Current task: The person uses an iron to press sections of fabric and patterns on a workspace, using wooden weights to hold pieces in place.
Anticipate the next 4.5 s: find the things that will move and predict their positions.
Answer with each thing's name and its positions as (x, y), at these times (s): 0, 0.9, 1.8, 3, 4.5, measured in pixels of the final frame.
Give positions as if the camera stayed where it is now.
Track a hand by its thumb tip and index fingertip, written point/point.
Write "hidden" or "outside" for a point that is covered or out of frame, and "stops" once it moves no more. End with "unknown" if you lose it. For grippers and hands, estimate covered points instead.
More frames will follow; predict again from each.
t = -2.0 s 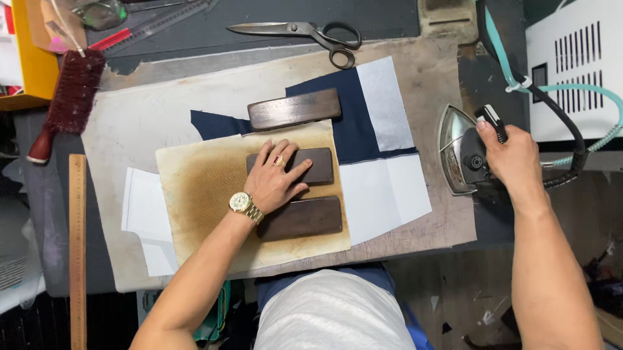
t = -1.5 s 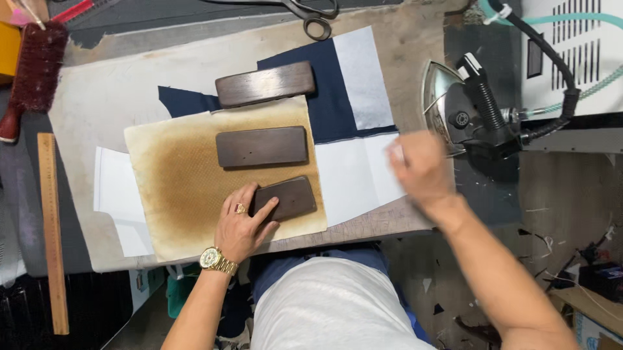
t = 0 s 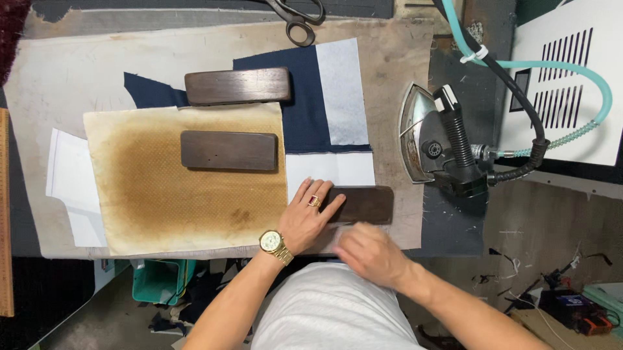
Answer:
steam iron: (440, 141) (440, 141) (440, 141) (440, 141) (400, 143)
dark wooden weight: (350, 205) (319, 212) stops
dark wooden weight: (229, 151) (229, 151) (229, 151) (229, 151) (207, 148)
glossy dark wooden weight: (237, 87) (237, 87) (227, 60) (319, 69) (286, 73)
left hand: (330, 222)/(343, 196) (304, 226)/(308, 205) (214, 87)/(215, 44) (297, 89)/(314, 64) (212, 170)/(215, 142)
right hand: (334, 251)/(339, 249) (311, 229)/(307, 223) (290, 66)/(285, 62) (321, 36)/(305, 28) (369, 146)/(385, 140)

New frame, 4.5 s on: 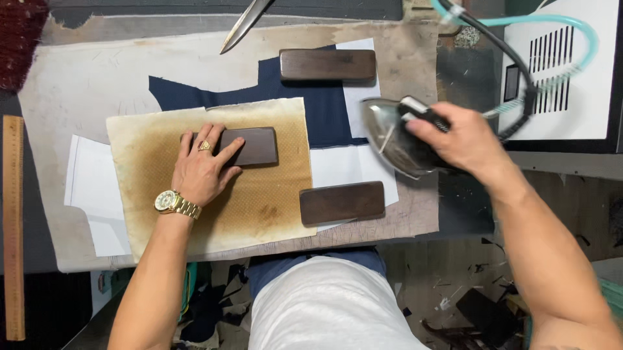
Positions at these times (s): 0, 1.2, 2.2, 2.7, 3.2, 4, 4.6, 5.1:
steam iron: (409, 136) (323, 146) (321, 145) (321, 142) (322, 145) (332, 144) (341, 139) (344, 139)
dark wooden weight: (234, 147) (231, 155) (229, 156) (230, 155) (230, 156) (243, 155) (251, 151) (256, 152)
left hand: (240, 168)/(243, 140) (233, 175)/(235, 148) (235, 176)/(236, 149) (234, 175)/(236, 149) (235, 176)/(236, 149) (247, 175)/(248, 148) (256, 171)/(258, 145) (263, 171)/(264, 145)
right hand: (405, 129)/(416, 124) (297, 156)/(321, 145) (300, 156)/(323, 144) (295, 147)/(319, 140) (300, 159)/(325, 146) (311, 155)/(337, 144) (320, 148)/(347, 141) (330, 151)/(357, 139)

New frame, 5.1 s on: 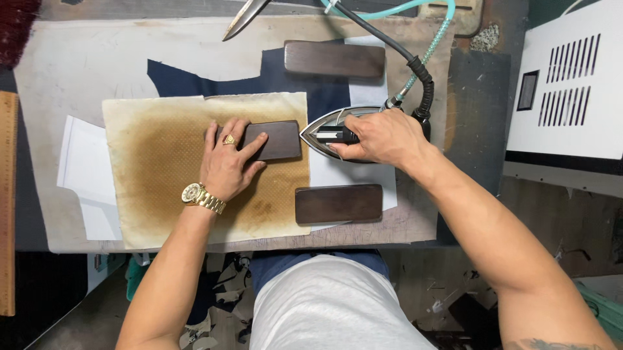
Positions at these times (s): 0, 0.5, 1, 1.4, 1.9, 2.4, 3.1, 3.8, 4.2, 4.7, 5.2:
steam iron: (350, 134) (360, 133) (364, 135) (365, 135) (366, 135) (367, 135) (365, 138) (375, 137) (393, 135) (431, 142) (471, 150)
dark wooden weight: (258, 142) (266, 143) (268, 145) (269, 148) (269, 148) (268, 147) (268, 147) (276, 148) (297, 149) (332, 143) (367, 137)
left hand: (263, 163)/(266, 136) (269, 164)/(273, 137) (273, 165)/(276, 139) (274, 168)/(279, 143) (275, 168)/(278, 143) (275, 168)/(279, 143) (275, 169)/(280, 142) (282, 168)/(287, 142) (298, 169)/(304, 143) (331, 161)/(341, 137) (364, 155)/(376, 131)
right hand: (332, 149)/(362, 137) (341, 149)/(371, 140) (346, 153)/(374, 140) (348, 157)/(375, 142) (345, 157)/(377, 144) (345, 159)/(378, 146) (345, 157)/(379, 148) (356, 158)/(386, 145) (375, 156)/(407, 145) (415, 156)/(443, 154) (458, 142)/(483, 155)

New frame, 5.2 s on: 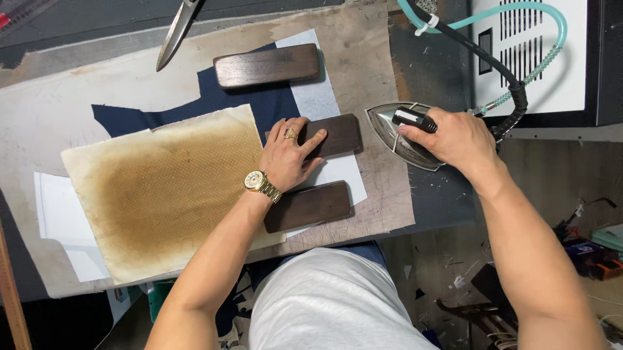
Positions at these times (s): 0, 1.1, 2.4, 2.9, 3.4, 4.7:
steam iron: (419, 134) (411, 181) (324, 184) (322, 186) (327, 184) (320, 200)
dark wooden weight: (310, 206) (267, 207) (49, 120) (50, 127) hidden (235, 235)
left hand: (321, 157)/(325, 132) (269, 229)/(266, 206) (79, 140)/(52, 121) (117, 163)/(104, 160) unknown
right hand: (402, 130)/(434, 137) (399, 174)/(415, 171) (316, 209)/(347, 192) (308, 209)/(336, 196) (317, 210)/(349, 194) (312, 214)/(328, 190)

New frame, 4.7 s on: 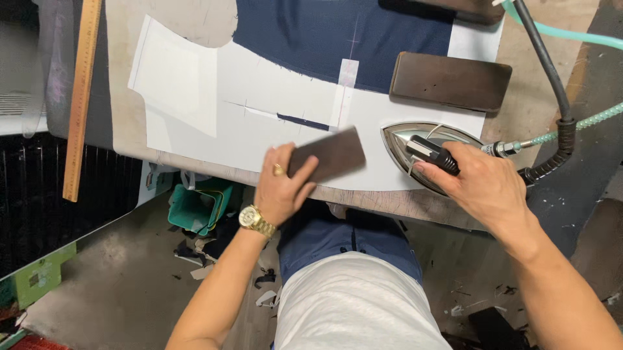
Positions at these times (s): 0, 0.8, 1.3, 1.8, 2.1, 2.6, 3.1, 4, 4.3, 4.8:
steam iron: (436, 157) (422, 158) (386, 174) (452, 202) (516, 220) (436, 137) (422, 169) (580, 204) (590, 148) (600, 103)
dark wooden weight: (321, 159) (236, 130) (238, 130) (336, 145) (402, 160) (320, 179) (282, 156) (426, 170) stops
dark wooden weight: (451, 83) (451, 83) (451, 83) (451, 83) (451, 83) (451, 83) (451, 83) (453, 81) (430, 100) (436, 125)
glossy dark wooden weight: (448, 8) (448, 8) (448, 8) (448, 8) (448, 8) (448, 8) (448, 8) (448, 8) (448, 8) outside
left hand: (315, 179)/(312, 156) (242, 153)/(227, 133) (246, 151)/(227, 135) (332, 162)/(333, 139) (393, 180)/(407, 158) (320, 201)/(319, 181) (289, 177)/(277, 157) (430, 109)/(448, 75) (416, 119)/(439, 86) (417, 22)/outside
right hand: (422, 169)/(447, 151) (405, 168)/(436, 175) (359, 208)/(391, 194) (424, 240)/(458, 230) (498, 234)/(522, 237) (408, 152)/(443, 151) (399, 204)/(432, 182) (572, 200)/(575, 204) (586, 128)/(592, 143) (608, 85)/(612, 96)

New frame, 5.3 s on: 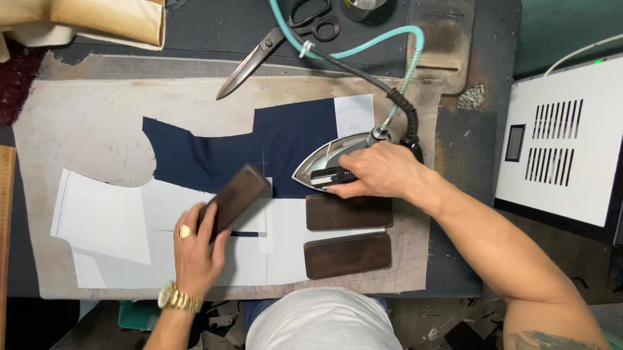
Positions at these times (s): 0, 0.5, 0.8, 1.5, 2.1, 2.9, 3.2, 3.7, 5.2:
steam iron: (345, 163) (323, 156) (322, 153) (307, 167) (267, 167) (256, 166) (255, 164) (251, 156) (356, 149)
glossy dark wooden weight: (232, 201) (238, 227) (232, 237) (232, 237) (232, 237) (232, 237) (235, 236) (236, 234) (248, 114)
left hand: (225, 227)/(216, 202) (229, 217)/(230, 205) (231, 156)/(238, 141) (153, 235)/(149, 224) (152, 234)/(147, 222) (164, 220)/(156, 208) (195, 245)/(192, 233) (226, 251)/(219, 237) (247, 139)/(239, 116)
right hand: (332, 195)/(358, 172) (302, 176)/(330, 160) (303, 168)/(334, 155) (296, 191)/(320, 171) (250, 194)/(272, 172) (239, 185)/(264, 165) (242, 185)/(264, 162) (237, 178)/(260, 153) (345, 156)/(363, 147)

